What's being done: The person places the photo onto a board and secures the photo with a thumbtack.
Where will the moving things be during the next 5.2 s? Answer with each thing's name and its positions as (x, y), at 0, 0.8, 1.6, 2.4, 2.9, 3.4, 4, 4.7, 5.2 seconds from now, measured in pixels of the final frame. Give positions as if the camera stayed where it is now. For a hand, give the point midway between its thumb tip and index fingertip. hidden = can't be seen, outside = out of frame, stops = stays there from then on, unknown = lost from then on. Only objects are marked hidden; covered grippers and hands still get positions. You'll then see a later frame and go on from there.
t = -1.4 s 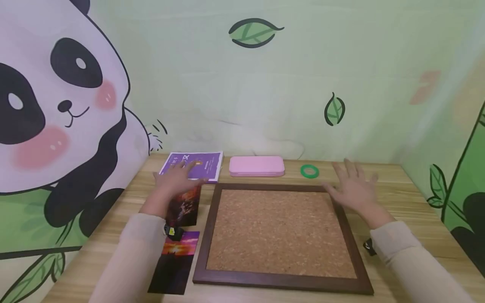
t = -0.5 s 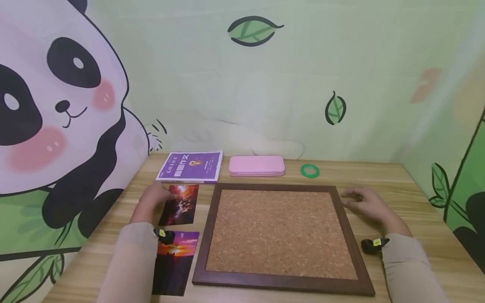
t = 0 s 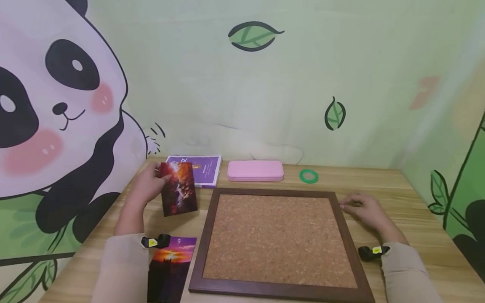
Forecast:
red autumn forest photo: (179, 188) (238, 212) (239, 217) (239, 218) stops
small metal thumbtack: (340, 205) (343, 197) (308, 189) (242, 197) (247, 200) (246, 205) (240, 197) stops
left hand: (172, 172) (228, 191) (231, 195) (231, 196) stops
right hand: (330, 201) (334, 195) (300, 186) (239, 197) (245, 200) (242, 203) (236, 195) stops

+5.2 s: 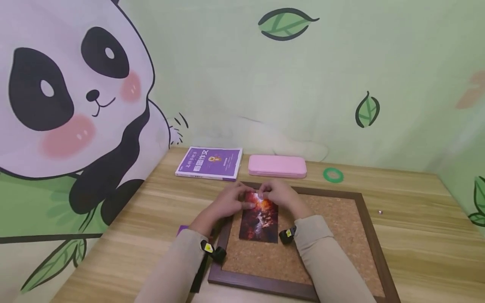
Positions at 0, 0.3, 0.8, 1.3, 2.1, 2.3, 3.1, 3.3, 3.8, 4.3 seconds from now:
right hand: (257, 192) (256, 191) (257, 190) (257, 190) (259, 189) (260, 188) (260, 190) (260, 189) (259, 191) (279, 195)

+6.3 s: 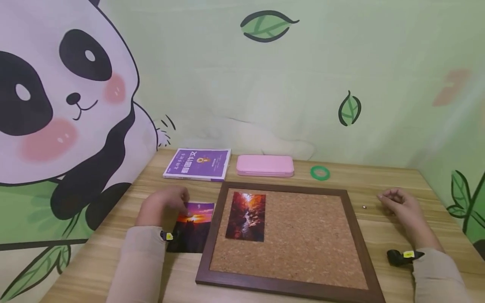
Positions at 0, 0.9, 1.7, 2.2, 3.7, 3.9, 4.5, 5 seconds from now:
purple sunset photo: (191, 227) (191, 216) (188, 196) (231, 195) (293, 223) stops
small metal thumbtack: (364, 206) (364, 206) (364, 206) (364, 206) (364, 207) (366, 203) (350, 193) (288, 189)
left hand: (191, 204) (189, 191) (181, 173) (213, 176) (274, 195) (275, 194) (276, 197) (276, 199)
right hand: (366, 192) (352, 201) (354, 198) (353, 202) (352, 201) (353, 198) (340, 189) (283, 187)

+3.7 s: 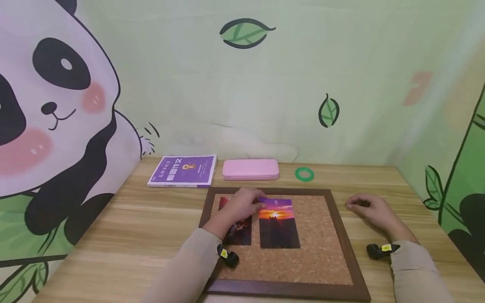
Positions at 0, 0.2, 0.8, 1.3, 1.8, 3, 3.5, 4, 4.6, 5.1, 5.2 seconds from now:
small metal thumbtack: (347, 205) (349, 201) (333, 191) (274, 191) (277, 199) stops
right hand: (336, 200) (337, 197) (323, 188) (269, 189) (272, 196) stops

